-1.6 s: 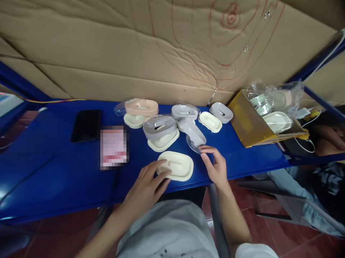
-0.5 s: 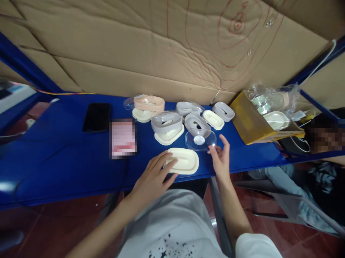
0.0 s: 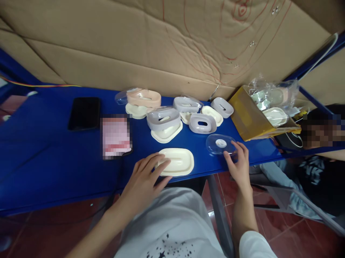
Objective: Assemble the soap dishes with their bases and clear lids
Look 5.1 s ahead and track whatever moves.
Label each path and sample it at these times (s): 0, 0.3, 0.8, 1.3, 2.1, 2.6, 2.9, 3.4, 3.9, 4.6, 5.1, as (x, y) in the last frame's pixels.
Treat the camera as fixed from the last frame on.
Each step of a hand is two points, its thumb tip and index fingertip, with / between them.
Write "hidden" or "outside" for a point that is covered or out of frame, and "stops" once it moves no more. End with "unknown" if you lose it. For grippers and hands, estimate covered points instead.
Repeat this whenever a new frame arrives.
grey slotted soap dish: (203, 124) (203, 123) (192, 183) (195, 189) (172, 161) (175, 159) (174, 161) (174, 161) (174, 163) (173, 161) (182, 156)
clear lid with sticker: (221, 145) (223, 141) (223, 141) (223, 141) (223, 141) (223, 141) (223, 141) (218, 145) (176, 157) (174, 158) (183, 154)
left hand: (169, 173)/(171, 163) (167, 174)/(167, 169) (169, 173)/(171, 161) (190, 206)/(193, 199) (156, 171)/(145, 145) (166, 174)/(164, 158) (165, 175)/(164, 168) (164, 176)/(164, 156) (165, 175)/(166, 161) (164, 174)/(166, 164) (174, 170)/(180, 160)
right hand: (225, 152)/(232, 141) (211, 138)/(211, 130) (198, 143)/(192, 143) (208, 178)/(201, 174) (182, 178)/(184, 158) (181, 177)/(188, 162) (184, 177)/(182, 165) (213, 154)/(221, 137) (185, 174)/(189, 163) (181, 176)/(185, 164) (189, 169)/(187, 156)

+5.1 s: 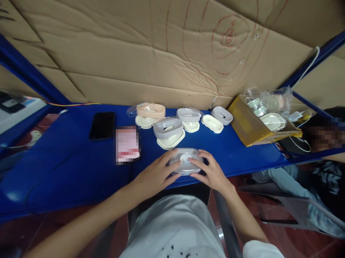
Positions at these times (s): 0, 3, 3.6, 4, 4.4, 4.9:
grey slotted soap dish: (185, 163) (212, 131) stops
clear lid with sticker: (186, 159) (213, 129) stops
grey slotted soap dish: (168, 128) (168, 128) (171, 130) (172, 129) (172, 129) (174, 135)
left hand: (178, 175)/(183, 165) (166, 135)/(167, 120) (164, 142)/(167, 134) (164, 141)/(163, 123) (170, 145)/(164, 141) (165, 150)/(166, 133)
right hand: (192, 175)/(189, 161) (196, 142)/(188, 131) (181, 150)/(175, 147) (182, 146)/(177, 141) (183, 143)/(179, 134) (187, 143)/(181, 139)

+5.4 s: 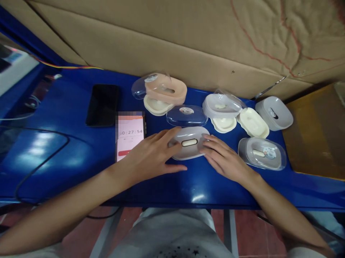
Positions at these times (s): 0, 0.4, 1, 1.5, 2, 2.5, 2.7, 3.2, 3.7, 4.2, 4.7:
grey slotted soap dish: (190, 143) (185, 146) (195, 161) (197, 145) (197, 139) (194, 139) (197, 137) (209, 133) stops
clear lid with sticker: (187, 115) (185, 117) (182, 124) (196, 140) (197, 136) (195, 136) (198, 133) (209, 128) stops
cream soap dish base: (158, 105) (158, 105) (158, 105) (158, 105) (158, 105) (158, 105) (158, 105) (158, 105) (168, 108) (167, 104) (183, 119)
peach slotted soap dish: (166, 90) (166, 90) (166, 90) (166, 90) (166, 90) (166, 90) (166, 90) (166, 90) (166, 90) (177, 95) (197, 96)
clear lid with sticker: (149, 84) (149, 84) (149, 84) (149, 84) (149, 84) (149, 84) (149, 84) (152, 81) (162, 84) (155, 89) (155, 89)
left hand: (184, 163)/(180, 147) (176, 134)/(180, 119) (177, 138)/(178, 125) (186, 158)/(191, 138) (188, 155)/(195, 133) (184, 152)/(192, 131) (167, 119)/(171, 96) (166, 112)/(164, 77) (172, 112)/(175, 98) (168, 107)/(166, 93) (164, 132)/(167, 107)
right hand: (207, 156)/(197, 152) (201, 162)/(194, 154) (197, 182)/(198, 170) (206, 159)/(204, 138) (208, 154)/(208, 132) (205, 153)/(208, 134) (205, 150)/(210, 132) (212, 149)/(206, 143) (205, 155)/(198, 153) (204, 155)/(197, 151) (211, 152)/(211, 134)

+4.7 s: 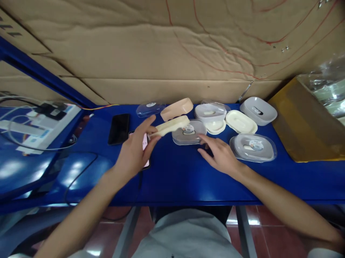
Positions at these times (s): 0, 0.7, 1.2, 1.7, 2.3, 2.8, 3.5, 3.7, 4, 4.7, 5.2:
cream soap dish base: (170, 127) (186, 160) (188, 169) hidden hidden hidden hidden hidden hidden hidden hidden
peach slotted soap dish: (177, 109) (176, 112) (185, 153) (187, 157) (186, 154) (188, 155) (190, 152) (190, 150) (187, 151) (172, 136) (163, 128)
clear lid with sticker: (150, 109) (150, 109) (150, 109) (150, 109) (154, 111) (187, 151) (189, 148) (189, 147) (187, 148) (171, 132) (163, 125)
cream soap dish base: (215, 127) (215, 127) (215, 127) (215, 127) (215, 127) (215, 127) (215, 127) (215, 127) (215, 127) (215, 126) (194, 159)
left hand: (158, 138)/(156, 120) (169, 126)/(174, 118) (159, 168)/(172, 165) (176, 172)/(179, 169) (159, 121)/(155, 104) (189, 166)/(189, 144) (188, 163)/(191, 143) (187, 162)/(191, 143) (183, 164)/(189, 144) (165, 143)/(169, 131) (181, 165)/(190, 160)
right hand: (200, 150)/(197, 135) (195, 163)/(188, 157) (201, 168)/(195, 150) (196, 171)/(189, 166) (202, 158)/(192, 144) (199, 167)/(193, 152) (200, 161)/(192, 147) (200, 161)/(191, 146) (199, 161)/(190, 147) (205, 140)/(208, 123) (207, 149)/(198, 134)

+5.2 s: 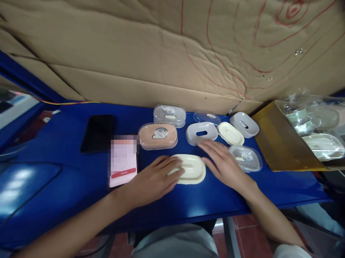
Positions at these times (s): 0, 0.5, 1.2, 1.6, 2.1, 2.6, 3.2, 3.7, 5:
cream soap dish base: (187, 169) (173, 168) hidden hidden hidden hidden hidden hidden hidden
grey slotted soap dish: (202, 133) (187, 156) (186, 162) (184, 161) (181, 162) (180, 163) (183, 163) (182, 159) (189, 166)
clear lid with sticker: (208, 118) (208, 118) (203, 120) (201, 136) (188, 154) (187, 156) (186, 154) (186, 150) (193, 157)
left hand: (176, 178)/(185, 172) (176, 171)/(182, 152) (172, 178)/(180, 164) (169, 174)/(180, 171) (174, 175)/(182, 170) (176, 175)/(181, 173) (177, 174)/(181, 168) (175, 170)/(184, 165) (177, 180)/(185, 175)
right hand: (204, 160)/(196, 145) (195, 169)/(185, 164) (200, 138)/(202, 122) (199, 147)/(200, 129) (191, 169)/(189, 146) (189, 171)/(186, 147) (189, 161)/(186, 147) (188, 157)/(185, 143) (194, 171)/(191, 153)

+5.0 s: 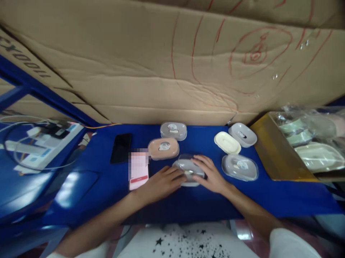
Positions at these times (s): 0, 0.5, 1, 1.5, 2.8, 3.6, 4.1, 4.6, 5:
grey slotted soap dish: (188, 173) (188, 178) (188, 182) (187, 178) (187, 176) (185, 180) (183, 184) (184, 182) (183, 179)
clear lid with sticker: (192, 165) (191, 169) (192, 173) (191, 169) (191, 166) (187, 171) (184, 180) (185, 178) (184, 175)
left hand: (180, 184)/(186, 180) (179, 190)/(185, 185) (179, 195)/(185, 189) (180, 189)/(186, 184) (181, 187)/(183, 183) (183, 195)/(183, 188) (180, 194)/(183, 176) (182, 195)/(187, 170) (179, 186)/(182, 171)
right hand: (194, 177)/(191, 161) (195, 182)/(191, 166) (195, 186)/(191, 169) (193, 179)/(189, 164) (194, 177)/(192, 161) (192, 183)/(187, 167) (190, 194)/(182, 177) (188, 195)/(180, 180) (222, 146)/(225, 138)

